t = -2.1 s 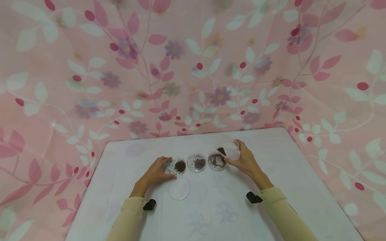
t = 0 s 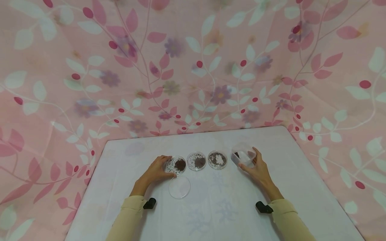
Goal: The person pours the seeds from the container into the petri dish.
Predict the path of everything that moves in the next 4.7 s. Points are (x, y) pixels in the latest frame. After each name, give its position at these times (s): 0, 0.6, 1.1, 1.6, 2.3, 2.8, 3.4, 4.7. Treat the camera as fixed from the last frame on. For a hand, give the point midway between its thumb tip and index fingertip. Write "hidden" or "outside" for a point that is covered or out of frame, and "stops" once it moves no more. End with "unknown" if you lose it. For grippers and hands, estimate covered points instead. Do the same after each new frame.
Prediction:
clear round petri dish lid: (179, 187) (179, 187) (179, 187) (179, 187) (179, 187) (179, 187) (185, 172) (189, 158)
right hand: (246, 157) (243, 153) (214, 157) (183, 178) (176, 188) (177, 187) (182, 173) (185, 157)

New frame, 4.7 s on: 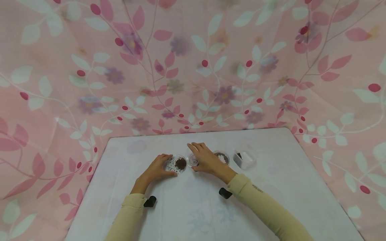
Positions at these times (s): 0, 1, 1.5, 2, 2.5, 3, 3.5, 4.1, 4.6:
clear round petri dish lid: (191, 157) (187, 158) (185, 159) (180, 158) (176, 160) (174, 162) (173, 163) stops
right hand: (188, 156) (183, 158) (181, 160) (176, 160) (172, 161) (169, 164) (167, 167) stops

